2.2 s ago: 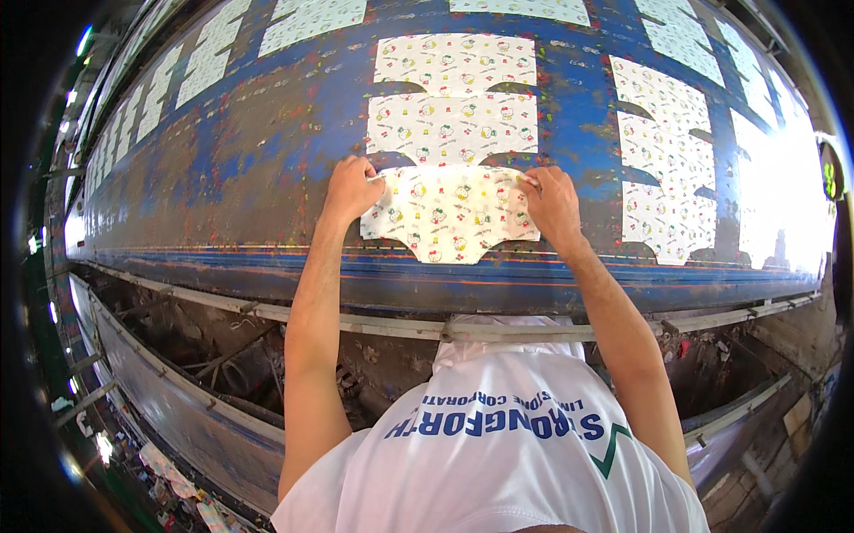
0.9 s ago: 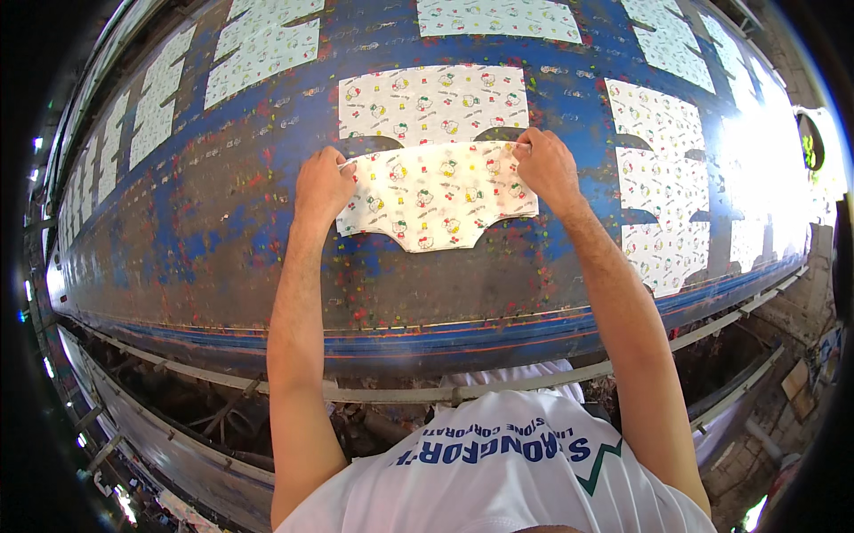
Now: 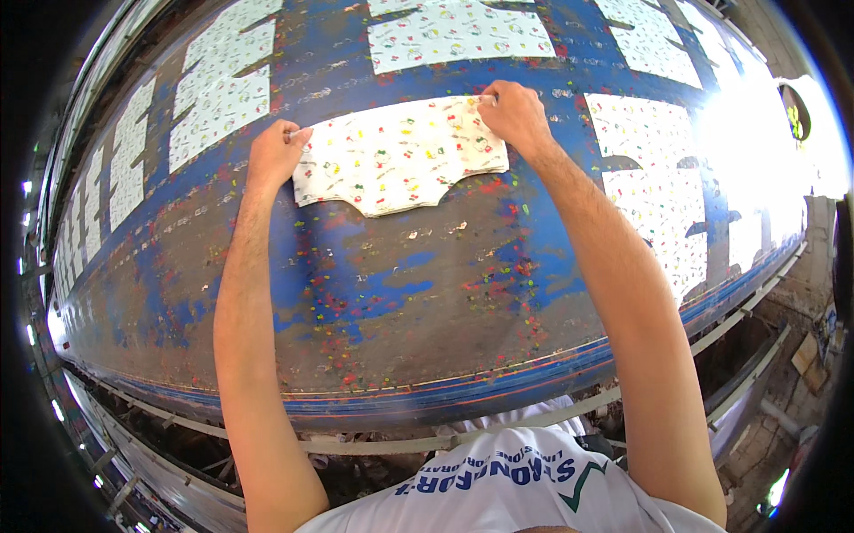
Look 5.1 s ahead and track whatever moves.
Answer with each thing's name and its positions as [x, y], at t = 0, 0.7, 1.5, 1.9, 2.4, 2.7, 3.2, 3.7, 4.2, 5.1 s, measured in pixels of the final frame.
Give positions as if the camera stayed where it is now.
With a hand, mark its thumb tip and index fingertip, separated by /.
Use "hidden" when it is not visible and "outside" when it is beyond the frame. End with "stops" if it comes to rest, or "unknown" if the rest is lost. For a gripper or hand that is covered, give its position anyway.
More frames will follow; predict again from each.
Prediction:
stack of white printed fabric pieces: [398, 155] [412, 163] [669, 348] [674, 313] [646, 270] [643, 268] [639, 270] [662, 281] [642, 202] [643, 207]
left hand: [309, 131]/[297, 132] [331, 181]/[328, 161] [612, 388]/[602, 382] [633, 315]/[621, 307] [598, 251]/[586, 241] [590, 251]/[577, 246] [582, 250]/[571, 247] [616, 267]/[613, 259] [588, 171]/[576, 166] [592, 176]/[575, 173]
right hand: [489, 101]/[488, 97] [467, 140]/[477, 117] [710, 305]/[712, 296] [719, 272]/[718, 265] [693, 232]/[692, 225] [687, 230]/[689, 224] [684, 234]/[685, 228] [696, 251]/[696, 244] [684, 171]/[682, 163] [682, 176]/[684, 170]

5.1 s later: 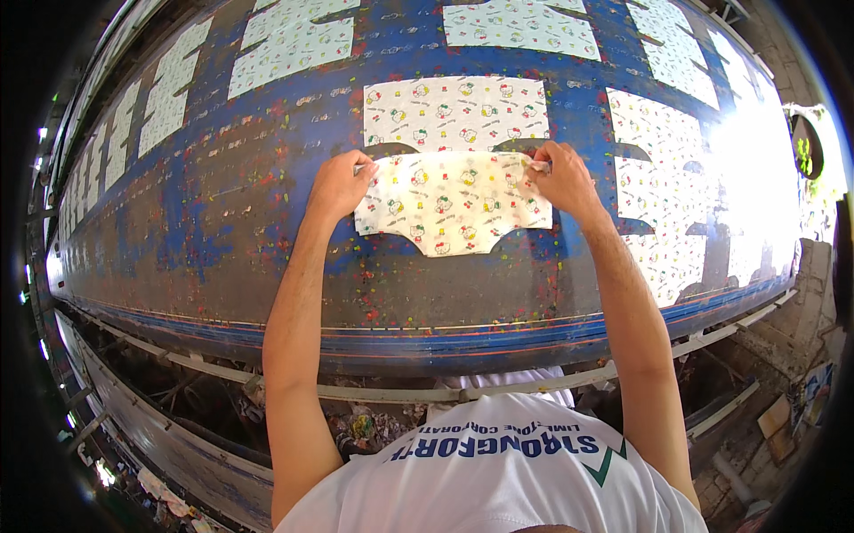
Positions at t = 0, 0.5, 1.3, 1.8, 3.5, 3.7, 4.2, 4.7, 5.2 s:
stack of white printed fabric pieces: [454, 200] [459, 123] [439, 121] [485, 164] [653, 272] [650, 270] [645, 264] [677, 262] [643, 198]
left hand: [375, 166]/[367, 165] [368, 96]/[363, 96] [368, 96]/[358, 91] [363, 128]/[361, 112] [615, 246]/[608, 239] [606, 241]/[598, 233] [592, 232]/[583, 225] [643, 242]/[637, 232] [593, 159]/[579, 153]
right hand: [535, 166]/[543, 160] [548, 97]/[551, 89] [513, 108]/[515, 92] [585, 181]/[584, 170] [695, 242]/[695, 236] [694, 240]/[694, 233] [687, 236]/[689, 227] [706, 234]/[705, 227] [689, 173]/[688, 169]

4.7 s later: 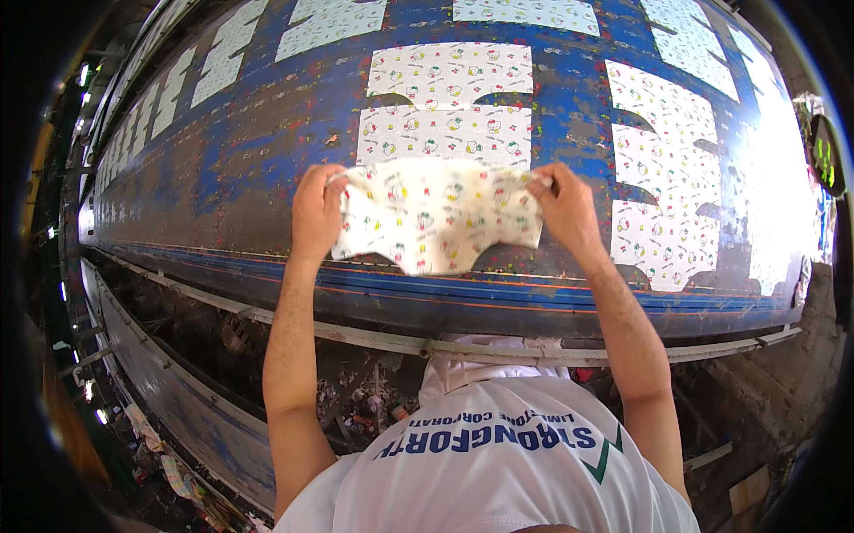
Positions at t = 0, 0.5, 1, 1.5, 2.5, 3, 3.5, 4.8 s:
stack of white printed fabric pieces: [438, 213] [447, 152] [447, 155] [433, 125] [450, 79] [477, 123] [642, 290] [651, 246]
left hand: [345, 181]/[341, 172] [373, 119]/[366, 118] [375, 122]/[373, 116] [353, 92]/[357, 89] [388, 64]/[385, 56] [388, 136]/[383, 127] [579, 287]/[572, 271] [599, 206]/[592, 201]
right hand: [531, 185]/[538, 178] [529, 116]/[536, 113] [529, 121]/[537, 122] [537, 103]/[544, 100] [518, 66]/[519, 52] [571, 127]/[576, 111] [699, 280]/[707, 267] [704, 225]/[705, 217]

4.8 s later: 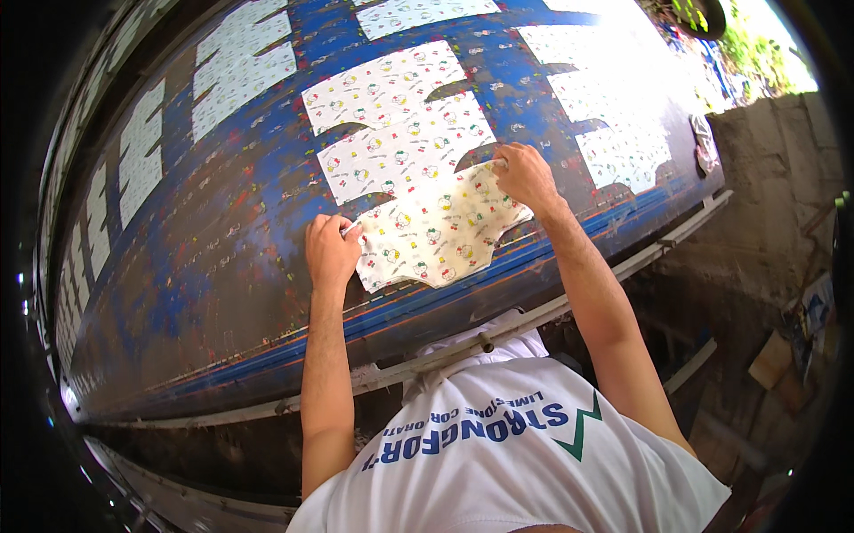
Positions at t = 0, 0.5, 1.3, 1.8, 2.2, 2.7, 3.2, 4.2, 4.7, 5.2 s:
stack of white printed fabric pieces: [434, 231] [429, 232] [405, 168] [412, 168] [411, 165] [387, 111] [381, 108] [552, 209] [641, 241] [662, 197]
left hand: [355, 228]/[346, 228] [353, 237]/[345, 225] [318, 170]/[317, 169] [327, 161]/[319, 164] [333, 154]/[324, 152] [302, 106]/[300, 100] [306, 103]/[298, 106] [547, 257]/[544, 234] [667, 268]/[669, 252] [680, 202]/[689, 200]
right hand: [500, 168]/[500, 159] [492, 174]/[489, 165] [478, 108]/[476, 101] [468, 104]/[471, 100] [467, 109]/[470, 101] [459, 60]/[461, 57] [441, 50]/[441, 47] [618, 165]/[618, 149] [690, 214]/[694, 204] [705, 189]/[708, 180]

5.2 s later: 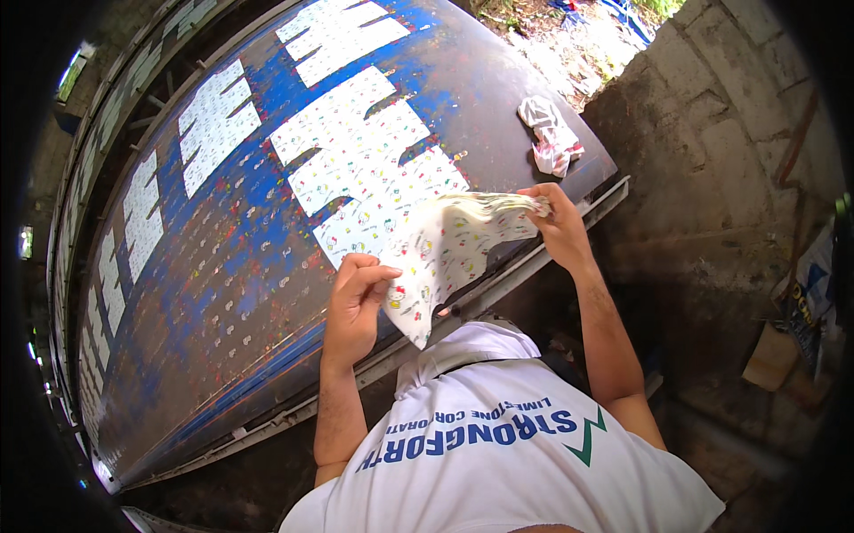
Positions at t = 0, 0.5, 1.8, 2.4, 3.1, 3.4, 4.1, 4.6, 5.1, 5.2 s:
stack of white printed fabric pieces: [451, 249] [491, 210] [479, 72] stops
light blue printed fabric pieces: [334, 115] [334, 115] [334, 115] [338, 125] [352, 147] [362, 166] [364, 168] [358, 176] [397, 220] [396, 221]
left hand: [385, 281]/[397, 273] [432, 234]/[439, 235] [295, 178]/[295, 186] [275, 143]/[270, 148] [283, 189]/[285, 184] [289, 190]/[288, 189] [295, 189]/[291, 193] [306, 226]/[306, 220] [316, 245]/[313, 243] [315, 245]/[311, 241]
right hand: [525, 210]/[528, 195] [540, 148]/[536, 131] [423, 79]/[423, 81] [379, 74]/[381, 70] [426, 97]/[423, 92] [417, 114]/[419, 111] [407, 113]/[409, 107] [432, 153]/[431, 150] [446, 163]/[446, 158] [440, 161]/[440, 157]

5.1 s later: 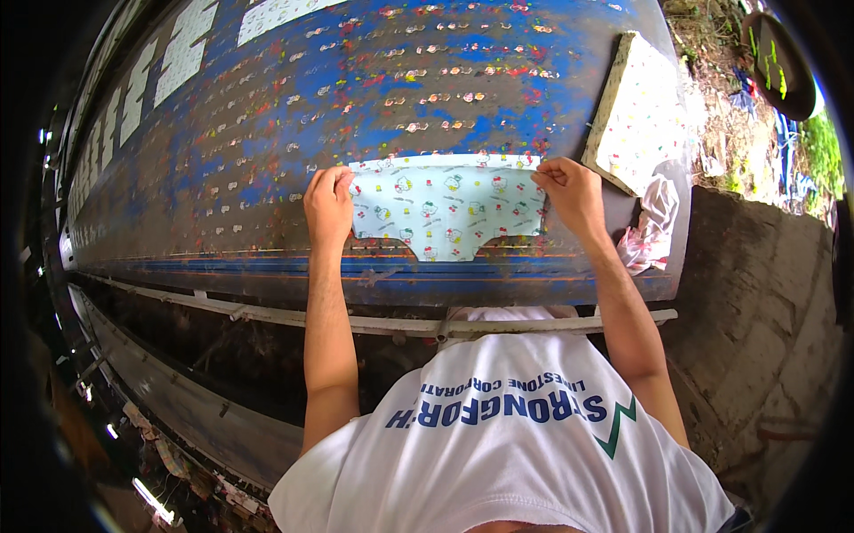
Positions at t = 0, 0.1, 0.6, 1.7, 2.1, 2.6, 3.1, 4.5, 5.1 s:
light blue printed fabric pieces: [447, 207] [446, 203] [446, 198] [729, 277] [756, 271] [759, 180] [733, 25] hidden outside
left hand: [348, 175]/[346, 170] [348, 170]/[346, 163] [354, 167]/[350, 163] [695, 255]/[696, 237] [736, 248]/[733, 246] [747, 170]/[744, 169] [720, 23]/[715, 24] unknown
right hand: [537, 176]/[541, 169] [533, 169]/[537, 161] [530, 163]/[536, 156] [753, 267]/[758, 260] [771, 259]/[776, 250] [769, 168]/[770, 166] [742, 40]/[743, 41] unknown

